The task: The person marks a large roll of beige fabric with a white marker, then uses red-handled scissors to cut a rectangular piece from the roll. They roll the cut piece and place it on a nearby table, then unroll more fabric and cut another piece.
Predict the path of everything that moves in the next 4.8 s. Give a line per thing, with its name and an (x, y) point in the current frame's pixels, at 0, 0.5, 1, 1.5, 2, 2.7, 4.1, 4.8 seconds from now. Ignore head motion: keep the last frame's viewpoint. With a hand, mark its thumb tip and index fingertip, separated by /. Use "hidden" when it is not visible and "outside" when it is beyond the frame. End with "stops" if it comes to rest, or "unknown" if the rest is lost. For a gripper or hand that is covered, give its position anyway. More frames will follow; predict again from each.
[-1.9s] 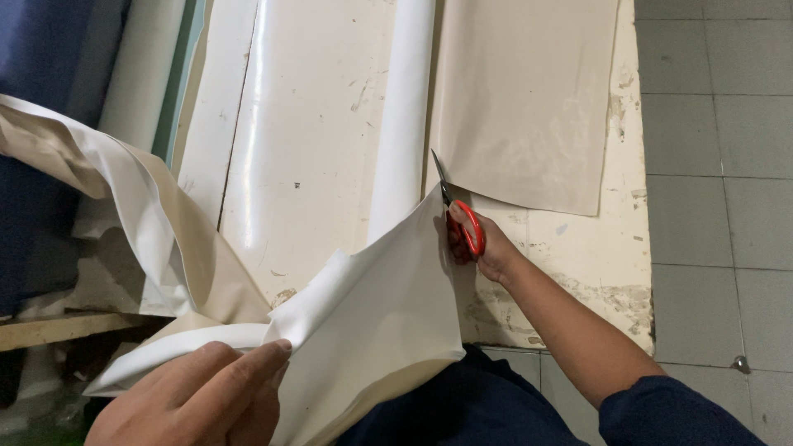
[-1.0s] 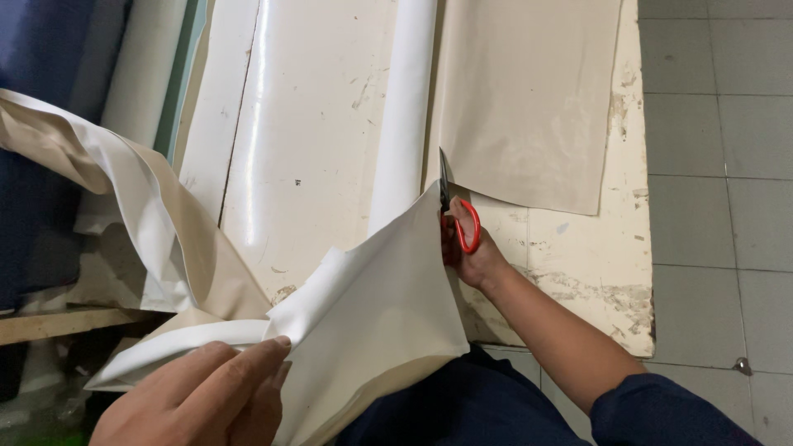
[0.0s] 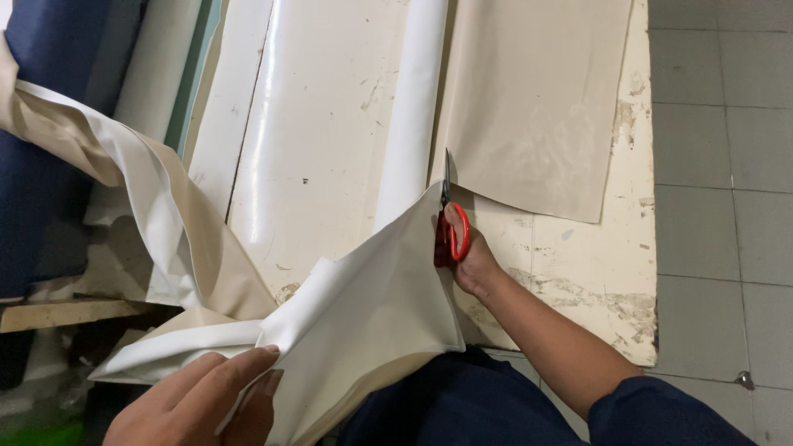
red-handled scissors: (450, 213) (450, 212) (445, 204) (445, 191) (450, 180) (450, 174) (457, 134) (460, 131)
white-backed beige fabric offcut strip: (347, 331) (345, 336) (346, 345) (345, 348) (358, 295) (386, 321) stops
left hand: (263, 395)/(265, 357) (258, 395)/(256, 369) (269, 427)/(266, 406) (257, 432)/(254, 402) (328, 264)/(329, 233) (425, 184)/(425, 185) (416, 189)/(417, 186) (417, 195)/(420, 184)
right hand: (451, 207)/(436, 217) (452, 205)/(439, 227) (445, 194)/(435, 218) (445, 176)/(439, 199) (450, 167)/(443, 197) (451, 168)/(439, 186) (459, 129)/(448, 153) (463, 126)/(448, 149)

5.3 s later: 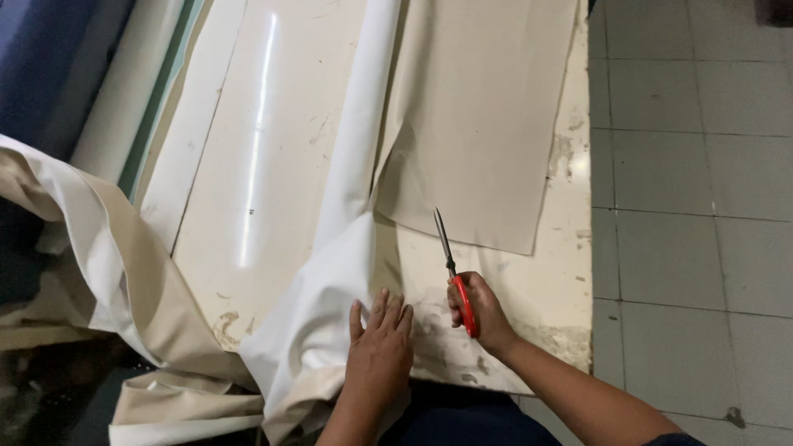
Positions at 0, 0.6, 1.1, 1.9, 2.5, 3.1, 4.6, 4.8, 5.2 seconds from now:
red-handled scissors: (455, 276) (569, 357) (792, 255) outside outside outside outside stops
rectangular beige fabric piece: (486, 93) (486, 93) (486, 93) (486, 93) (486, 93) (486, 93) outside outside outside
left hand: (404, 336)/(404, 304) (429, 344)/(421, 319) (444, 306)/(417, 325) (577, 40)/(555, 21) (575, 17)/(563, 14) outside outside outside outside
right hand: (454, 286)/(450, 285) (569, 368)/(565, 355) (791, 280)/(785, 265) outside outside outside outside outside outside

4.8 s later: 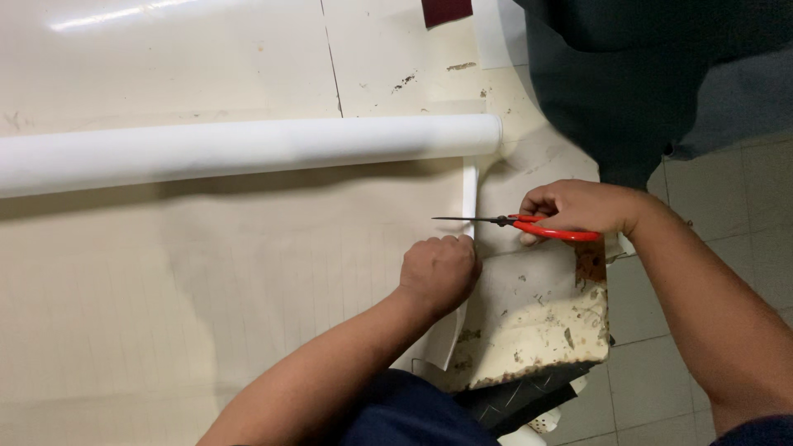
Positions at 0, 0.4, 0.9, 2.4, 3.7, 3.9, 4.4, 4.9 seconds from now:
red-handled scissors: (518, 222) (519, 224) (503, 224) (438, 231) (369, 242) (352, 240) (329, 240) (337, 236)
rectangular beige fabric piece: (161, 322) (162, 327) (151, 327) (90, 348) (43, 369) (43, 370) (39, 365) (51, 334)
left hand: (465, 255)/(458, 262) (468, 259)/(457, 266) (471, 265)/(455, 270) (458, 298)/(445, 303) (457, 345)/(446, 340) (456, 351)/(447, 343) (466, 357)/(452, 350) (319, 283)/(317, 236)
right hand: (520, 246)/(528, 230) (524, 244)/(532, 234) (508, 252)/(512, 231) (441, 247)/(451, 236) (368, 258)/(384, 250) (353, 257)/(368, 248) (328, 257)/(350, 245) (336, 250)/(361, 241)

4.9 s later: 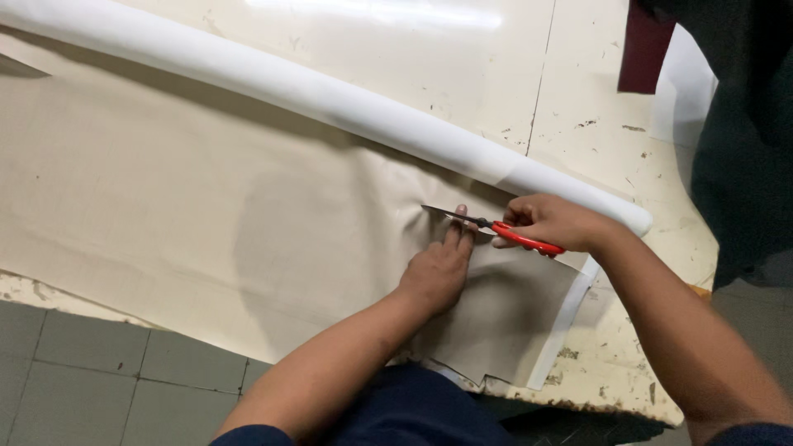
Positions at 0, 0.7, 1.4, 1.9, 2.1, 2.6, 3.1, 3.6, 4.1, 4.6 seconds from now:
red-handled scissors: (496, 228) (462, 226) (442, 219) (421, 209) (418, 209) (392, 198) (379, 190) (374, 185) (356, 188) (344, 180)
rectangular beige fabric piece: (217, 223) (216, 227) (217, 225) (216, 233) (214, 235) (210, 243) (216, 242) (210, 243) (203, 246) (195, 241)
left hand: (453, 265)/(467, 224) (453, 269)/(462, 264) (455, 276)/(460, 276) (454, 284)/(456, 284) (455, 286)/(456, 288) (460, 297)/(461, 296) (399, 252)/(402, 225) (361, 217)/(368, 209) (356, 235)/(354, 234) (352, 248)/(358, 245)
right hand: (497, 238)/(511, 240) (467, 238)/(468, 238) (444, 228)/(451, 231) (421, 218)/(430, 220) (417, 218)/(429, 220) (387, 208)/(404, 210) (377, 199)/(395, 200) (375, 191)/(394, 196) (354, 197)/(370, 199) (342, 188)/(354, 193)

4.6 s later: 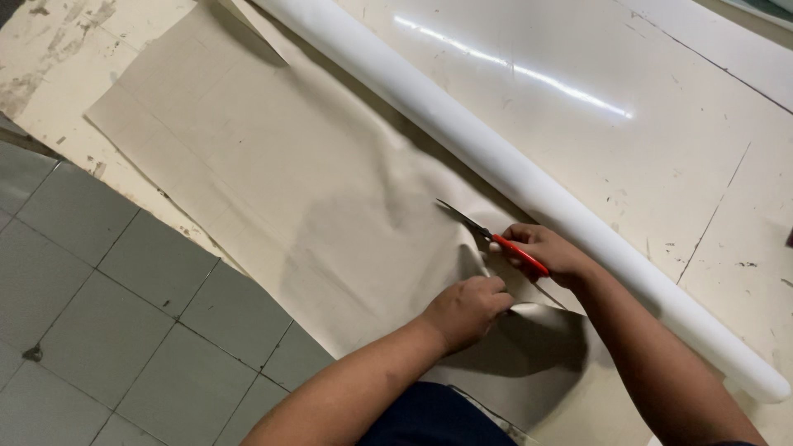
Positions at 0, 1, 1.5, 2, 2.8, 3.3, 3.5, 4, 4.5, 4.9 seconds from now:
red-handled scissors: (496, 238) (475, 234) (456, 216) (437, 200) (395, 163) (377, 147) (375, 146) (351, 125) (331, 104) (318, 93)
rectangular beige fabric piece: (353, 248) (355, 258) (360, 265) (361, 267) (356, 273) (351, 275) (351, 276) (351, 273) stops
left hand: (498, 310)/(505, 309) (460, 282)/(463, 285) (458, 287)/(463, 286) (454, 292)/(456, 293) (448, 301)/(446, 306) (443, 308)/(443, 309) (442, 310)/(442, 311) (438, 311)/(433, 318) (442, 314)/(439, 319) (444, 313)/(440, 315)
right hand: (495, 246)/(497, 251) (474, 244)/(480, 249) (457, 226)/(462, 233) (436, 206)/(441, 214) (395, 169)/(405, 182) (375, 151)/(386, 166) (373, 152)/(384, 167) (348, 130)/(359, 144) (326, 109)/(345, 124) (313, 97)/(339, 115)

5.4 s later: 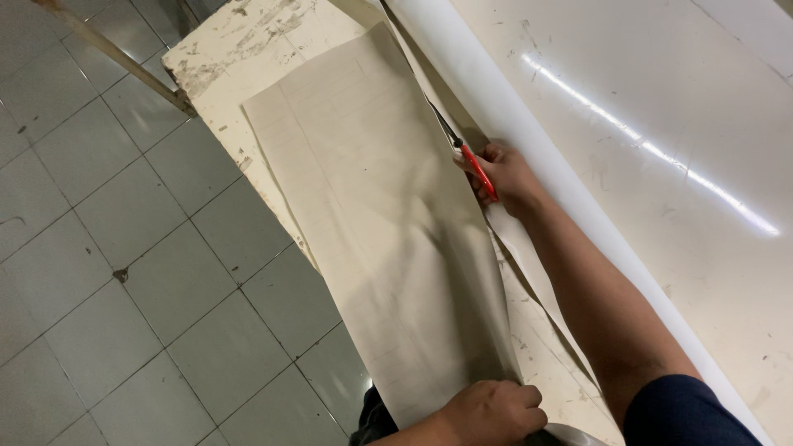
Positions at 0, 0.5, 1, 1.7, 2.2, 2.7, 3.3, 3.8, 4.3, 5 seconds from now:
red-handled scissors: (465, 149) (563, 285) (630, 408) outside outside outside outside stops
rectangular beige fabric piece: (434, 328) (456, 329) (464, 310) (429, 285) (406, 266) (351, 228) (370, 238) (390, 250) (560, 181) (597, 228)
left hand: (529, 425)/(525, 424) (403, 337)/(379, 301) (376, 313)/(367, 326) (305, 213)/(304, 221) (206, 89)/(223, 93) (124, 32)/(146, 37) (143, 41)/(160, 42) (157, 74)/(148, 56) (325, 247)/(358, 246) (368, 252)/(401, 225)
right hand: (456, 154)/(471, 170) (533, 290)/(560, 276) (604, 357)/(624, 336) (665, 422)/(698, 441) (588, 399)/(622, 406) (606, 404)/(649, 439) (544, 419)/(595, 423) outside (633, 60)/outside (420, 305)/(430, 294)

